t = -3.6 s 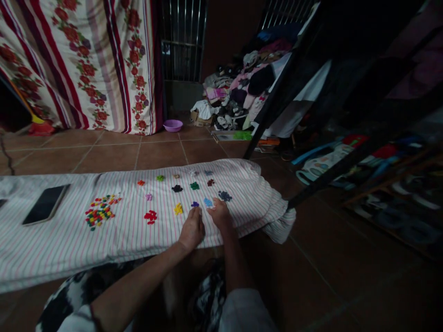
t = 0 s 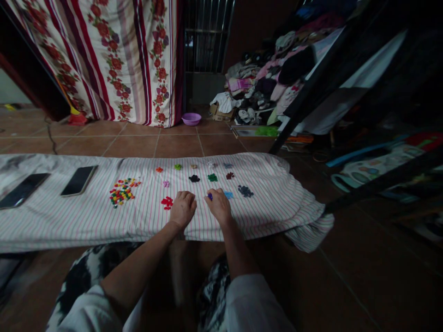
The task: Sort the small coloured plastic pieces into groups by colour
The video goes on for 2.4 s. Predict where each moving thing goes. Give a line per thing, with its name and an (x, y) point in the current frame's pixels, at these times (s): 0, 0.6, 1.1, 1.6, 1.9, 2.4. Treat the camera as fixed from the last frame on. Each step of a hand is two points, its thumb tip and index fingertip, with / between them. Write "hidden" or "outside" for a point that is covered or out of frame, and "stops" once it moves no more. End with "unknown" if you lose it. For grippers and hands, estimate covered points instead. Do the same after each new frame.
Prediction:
right hand: (206, 197)/(207, 195) (203, 200)/(203, 197) (209, 195)/(205, 195) (207, 197)/(204, 196) (215, 193)/(209, 191) (229, 194)/(226, 191)

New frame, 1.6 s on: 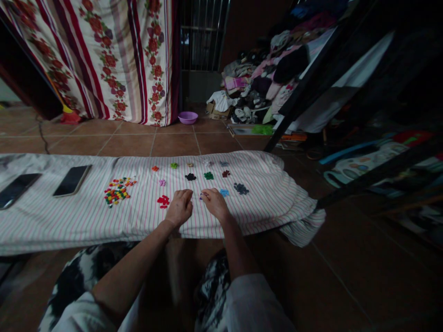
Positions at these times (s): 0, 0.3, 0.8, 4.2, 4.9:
left hand: (189, 202)/(194, 193) (190, 202)/(195, 194) (190, 201)/(194, 194) outside/(48, 291) (103, 190)/(110, 185)
right hand: (203, 195)/(201, 194) (211, 191)/(206, 189) (225, 192)/(223, 188) (129, 236)/(130, 230) (130, 194)/(125, 193)

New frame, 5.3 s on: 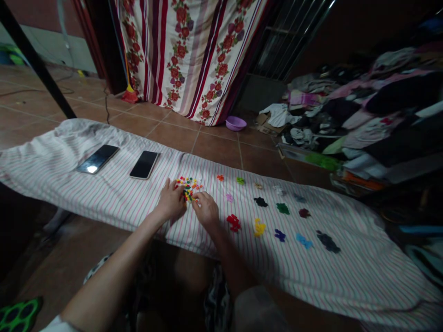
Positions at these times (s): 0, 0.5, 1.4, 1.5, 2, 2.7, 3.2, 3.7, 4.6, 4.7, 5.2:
small yellow plastic piece: hidden (196, 191) (265, 219) (263, 220) (259, 223) hidden hidden hidden hidden hidden hidden
left hand: (181, 196)/(186, 188) (184, 197)/(187, 187) (184, 196)/(185, 186) (185, 196)/(185, 187) (185, 195)/(185, 187) (185, 195)/(185, 187) (185, 195)/(186, 187) (187, 193)/(187, 186) (185, 190)/(186, 186) (184, 188)/(184, 185) (175, 191)/(176, 189)
right hand: (195, 201)/(192, 199) (198, 198)/(193, 189) (268, 224)/(260, 216) (267, 226)/(259, 218) (257, 236)/(257, 217) (256, 229)/(253, 217) (240, 226)/(237, 213) (230, 229)/(227, 217) (229, 219)/(224, 215) (231, 215)/(226, 212) (207, 203)/(205, 201)

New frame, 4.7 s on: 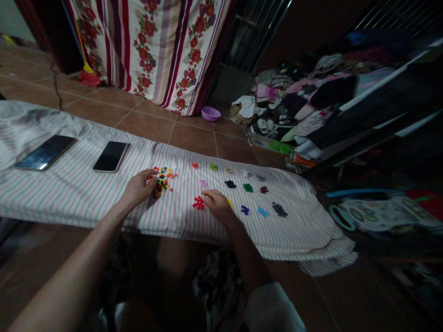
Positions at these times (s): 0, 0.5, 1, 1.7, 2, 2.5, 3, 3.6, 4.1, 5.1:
small orange plastic piece: hidden (172, 189) (172, 189) (188, 180) (201, 176) (199, 161) (196, 165) hidden hidden hidden
small red plastic piece: hidden hidden hidden hidden hidden hidden hidden hidden (166, 182) (188, 182)
left hand: (157, 177)/(158, 174) (148, 180)/(150, 179) (148, 181)/(148, 180) (148, 181)/(147, 180) (148, 179)/(147, 180) (149, 178)/(148, 179) (149, 177)/(148, 179) (144, 179)/(145, 180) (143, 183)/(147, 182) (146, 183)/(147, 183)
right hand: (205, 198)/(201, 196) (182, 189)/(180, 188) (173, 190)/(171, 190) (191, 184)/(185, 180) (202, 179)/(200, 176) (201, 162)/(197, 160) (199, 163)/(195, 162) (181, 171)/(176, 171) (170, 184)/(165, 185) (190, 183)/(188, 182)

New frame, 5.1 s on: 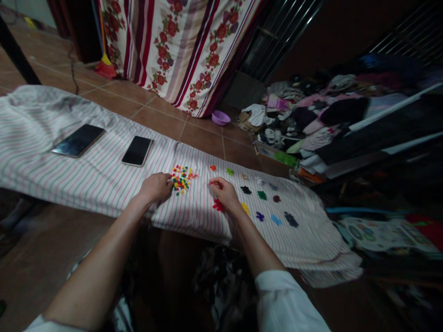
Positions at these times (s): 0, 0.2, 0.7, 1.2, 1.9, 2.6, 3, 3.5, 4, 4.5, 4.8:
small red plastic piece: (210, 184) (221, 193) (223, 204) (223, 204) hidden hidden hidden hidden hidden hidden hidden
small orange plastic piece: hidden hidden hidden hidden (194, 176) (190, 176) (189, 174) (215, 165) (216, 166) (215, 167) hidden
right hand: (212, 186)/(209, 184) (225, 196)/(221, 194) (226, 206)/(224, 204) (228, 206)/(223, 202) (212, 191)/(207, 189) (191, 178)/(188, 178) (191, 178)/(187, 175) (218, 166)/(214, 164) (218, 168)/(214, 165) (221, 169)/(216, 165) (209, 171)/(204, 170)

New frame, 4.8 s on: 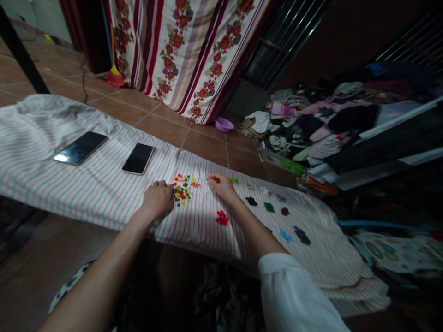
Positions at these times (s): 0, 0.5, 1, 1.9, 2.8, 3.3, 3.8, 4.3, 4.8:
small orange plastic piece: (197, 185) (197, 185) (213, 177) (220, 175) (219, 177) hidden hidden hidden hidden
small orange plastic piece: hidden hidden hidden hidden (194, 184) (194, 184) (194, 184) (194, 182) (205, 183)
right hand: (212, 181)/(207, 179) (200, 187)/(198, 186) (216, 180)/(213, 177) (222, 174)/(220, 173) (225, 177)/(223, 173) (223, 179)/(221, 174) (200, 187)/(196, 186) (197, 186)/(194, 183) (209, 185)/(204, 184)

